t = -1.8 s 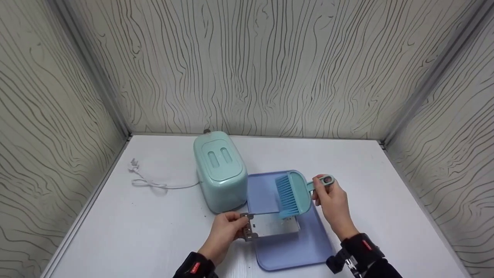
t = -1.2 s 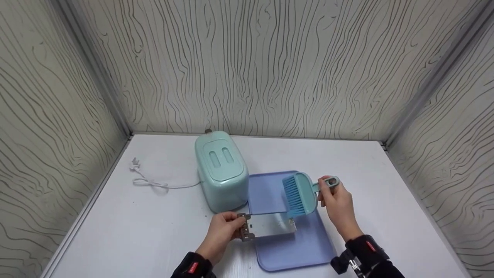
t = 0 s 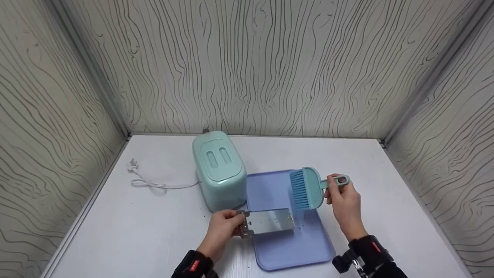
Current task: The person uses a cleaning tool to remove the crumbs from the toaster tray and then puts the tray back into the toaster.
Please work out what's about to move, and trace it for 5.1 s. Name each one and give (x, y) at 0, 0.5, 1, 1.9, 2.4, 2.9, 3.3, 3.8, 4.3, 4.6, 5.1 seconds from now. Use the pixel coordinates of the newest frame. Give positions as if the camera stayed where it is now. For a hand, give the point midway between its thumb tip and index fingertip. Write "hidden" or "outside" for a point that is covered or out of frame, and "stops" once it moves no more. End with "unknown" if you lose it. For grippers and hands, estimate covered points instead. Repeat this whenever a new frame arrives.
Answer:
teal hand brush: (312, 188) (294, 186) (276, 195) (280, 202) (294, 202) (304, 201) (306, 201) (308, 201) (312, 199) (309, 195) (285, 204)
metal toaster crumb tray: (266, 222) (267, 222) (268, 224) (262, 223) (266, 222) (265, 221) (265, 222) (264, 221) (264, 219) (264, 219) (256, 221)
right hand: (334, 184) (321, 182) (302, 189) (304, 193) (317, 194) (326, 195) (327, 196) (330, 196) (335, 195) (334, 192) (311, 195)

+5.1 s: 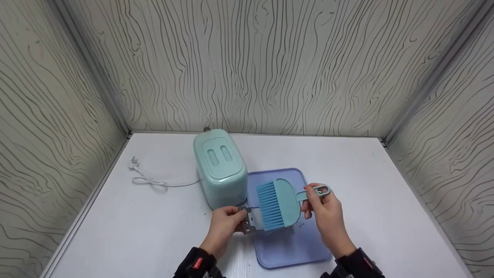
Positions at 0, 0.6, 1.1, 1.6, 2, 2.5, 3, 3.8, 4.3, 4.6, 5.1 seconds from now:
teal hand brush: (286, 202) (276, 210) (287, 209) (302, 207) (309, 206) (314, 206) (318, 202) (312, 194) (305, 199) (306, 203) (310, 211)
right hand: (312, 193) (302, 199) (311, 199) (326, 199) (332, 200) (337, 200) (344, 199) (339, 198) (330, 202) (332, 204) (339, 209)

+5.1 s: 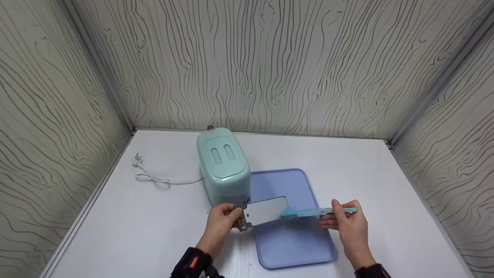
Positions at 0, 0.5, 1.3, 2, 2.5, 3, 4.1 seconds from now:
teal hand brush: (313, 212) (314, 215) (318, 214) (322, 194) (299, 183) (277, 191) (296, 193)
metal toaster crumb tray: (262, 212) (263, 213) (263, 211) (264, 213) (267, 215) stops
right hand: (342, 211) (343, 211) (346, 212) (349, 195) (327, 184) (302, 189) (317, 191)

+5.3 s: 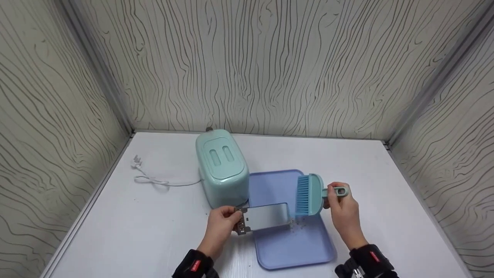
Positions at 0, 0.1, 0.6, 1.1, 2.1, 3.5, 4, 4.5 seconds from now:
teal hand brush: (316, 194) (316, 194) (317, 188) (296, 186) (273, 198) (306, 197) (311, 197) (315, 195)
right hand: (335, 194) (335, 194) (338, 189) (322, 187) (297, 196) (327, 195) (331, 196) (335, 195)

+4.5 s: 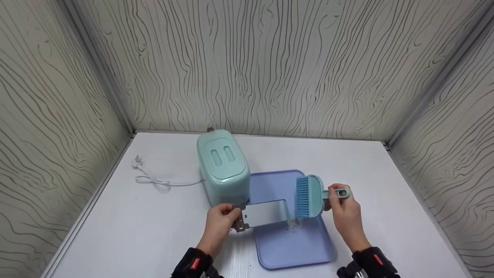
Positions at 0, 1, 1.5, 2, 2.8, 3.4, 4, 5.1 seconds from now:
teal hand brush: (316, 195) (287, 192) (272, 205) (274, 207) (295, 206) (308, 206) (312, 206) (314, 197)
metal toaster crumb tray: (262, 214) (264, 218) (244, 223) (245, 221) (262, 215) stops
right hand: (336, 195) (313, 192) (297, 200) (297, 202) (318, 201) (330, 202) (334, 203) (335, 200)

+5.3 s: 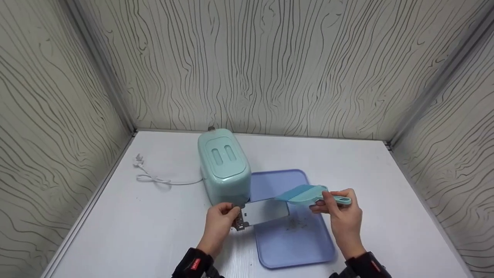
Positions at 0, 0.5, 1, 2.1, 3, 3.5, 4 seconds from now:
teal hand brush: (310, 195) (303, 202) (306, 210) (314, 215) (320, 197) (307, 185) (282, 188)
right hand: (333, 200) (327, 205) (331, 210) (341, 214) (347, 200) (333, 190) (309, 191)

